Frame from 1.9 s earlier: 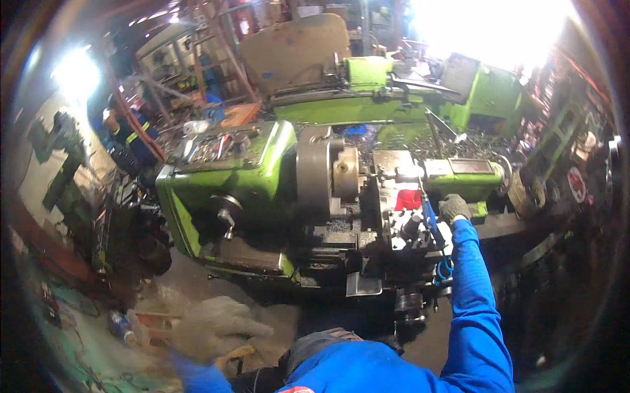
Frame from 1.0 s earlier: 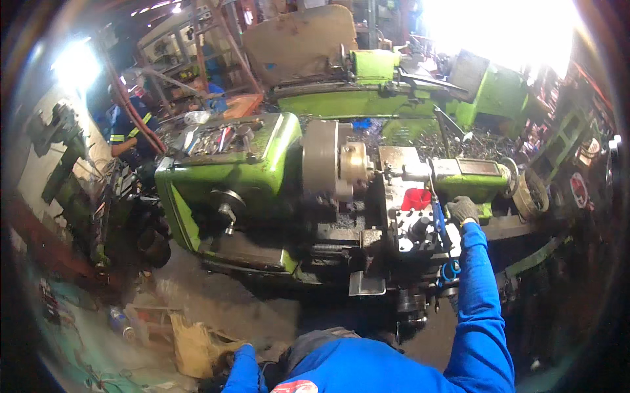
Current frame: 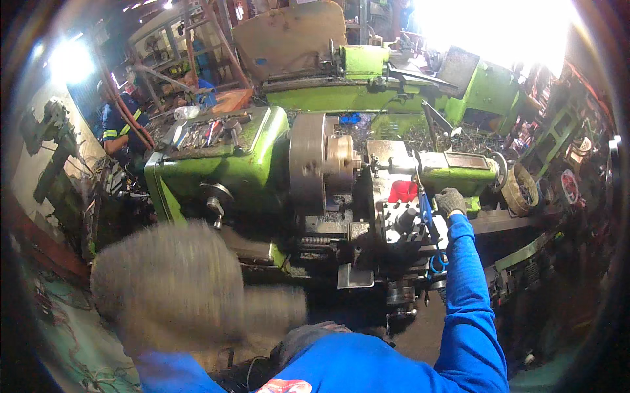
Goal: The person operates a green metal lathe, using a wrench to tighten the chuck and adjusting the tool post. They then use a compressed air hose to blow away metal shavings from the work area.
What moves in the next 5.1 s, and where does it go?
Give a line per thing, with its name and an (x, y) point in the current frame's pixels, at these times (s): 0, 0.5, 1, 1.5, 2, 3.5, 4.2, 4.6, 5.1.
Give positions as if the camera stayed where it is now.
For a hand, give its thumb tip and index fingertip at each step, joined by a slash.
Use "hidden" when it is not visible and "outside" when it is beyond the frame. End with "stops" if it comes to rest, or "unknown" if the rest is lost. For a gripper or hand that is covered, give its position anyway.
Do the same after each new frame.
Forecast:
left hand: (223, 262)/(260, 202) (281, 314)/(276, 306) (255, 355)/(250, 353) (266, 346)/(261, 343) (268, 344)/(263, 341) (292, 353)/(293, 348) (316, 280)/(331, 281) (314, 182)/(364, 155) (323, 321)/(311, 318)
right hand: (438, 199)/(441, 198) (439, 198)/(443, 199) (441, 199)/(445, 200) (445, 198)/(450, 196) (444, 199)/(449, 198) (439, 203)/(437, 201) (436, 207)/(435, 205) (431, 211)/(431, 210) (423, 142)/(418, 112)

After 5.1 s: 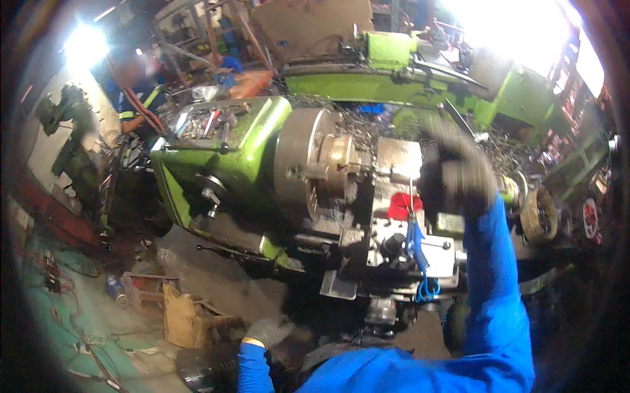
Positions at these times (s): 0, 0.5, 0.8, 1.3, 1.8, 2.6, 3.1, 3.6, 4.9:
blue air blow gun: (414, 241) (414, 241) (414, 241) (414, 241) (414, 241) (414, 241) (414, 241) (420, 240) (456, 167)
lathe control lever with black knob: (275, 269) (275, 269) (275, 269) (275, 269) (275, 261) (276, 257) (277, 255) (278, 253) (295, 275)
left hand: (293, 325)/(285, 318) (276, 309)/(272, 299) (257, 269)/(259, 271) (263, 262)/(264, 256) (278, 268)/(275, 259) (276, 267)/(276, 269) (278, 266)/(276, 266) (277, 261)/(276, 262) (312, 284)/(303, 275)
right hand: (410, 163)/(410, 121) (515, 85)/(515, 56) (498, 193)/(501, 179) (442, 236)/(444, 225) (442, 233)/(443, 226) (442, 230)/(442, 223) (440, 229)/(443, 222) (439, 230)/(445, 221) (440, 176)/(439, 158)

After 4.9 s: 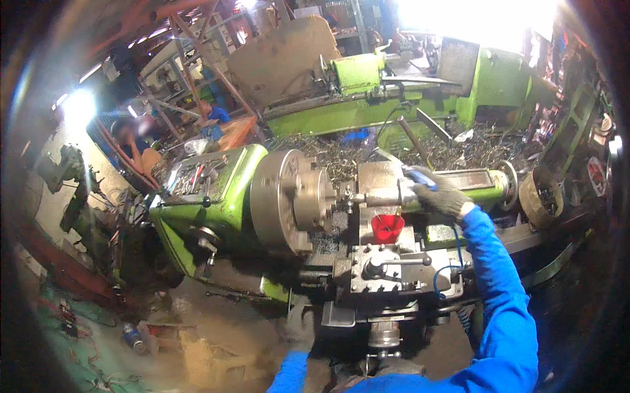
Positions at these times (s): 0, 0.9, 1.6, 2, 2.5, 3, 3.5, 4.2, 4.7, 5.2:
blue air blow gun: (418, 178) (362, 216) (360, 217) (358, 217) (358, 217) (356, 217) (357, 218) (359, 218) (357, 217) (367, 216)
left hand: (312, 315)/(304, 307) (397, 265)/(388, 254) (396, 267)/(387, 254) (396, 266)/(388, 253) (395, 266)/(388, 254) (396, 266)/(387, 253) (395, 266)/(387, 253) (395, 266)/(387, 253) (395, 265)/(388, 254) (400, 264)/(391, 249)
right hand: (413, 190)/(412, 172) (367, 226)/(369, 214) (368, 230)/(369, 215) (366, 227)/(367, 215) (364, 226)/(367, 216) (364, 227)/(366, 217) (363, 231)/(366, 219) (364, 229)/(367, 218) (365, 231)/(367, 218) (366, 227)/(371, 210)

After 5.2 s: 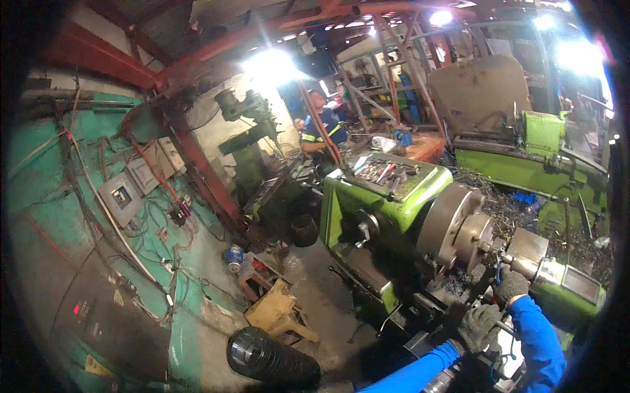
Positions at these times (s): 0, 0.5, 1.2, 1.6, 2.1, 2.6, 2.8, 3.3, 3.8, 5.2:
left hand: (495, 328)/(498, 311) (495, 325)/(498, 308) (496, 325)/(498, 310) (495, 326)/(497, 310) (495, 326)/(497, 310) (495, 325)/(498, 310) (494, 323)/(498, 309) (491, 376)/(516, 354) (521, 325)/(528, 291) (491, 323)/(494, 308)

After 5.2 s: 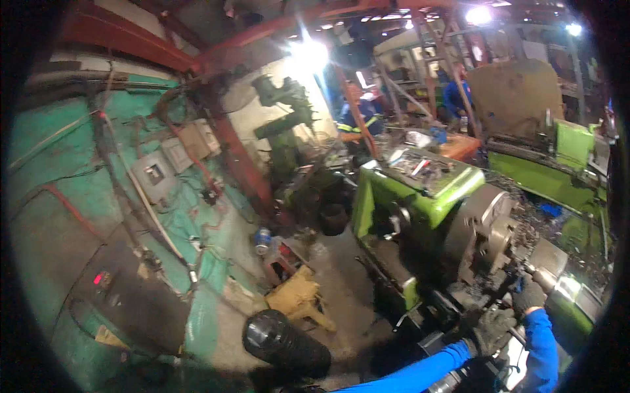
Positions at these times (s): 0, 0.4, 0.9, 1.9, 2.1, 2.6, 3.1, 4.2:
right hand: (510, 288)/(519, 279) (505, 287)/(517, 278) (505, 286)/(513, 273) (504, 289)/(516, 283) (503, 290)/(513, 282) (500, 289)/(512, 283) (499, 295)/(514, 281) (504, 292)/(512, 283)

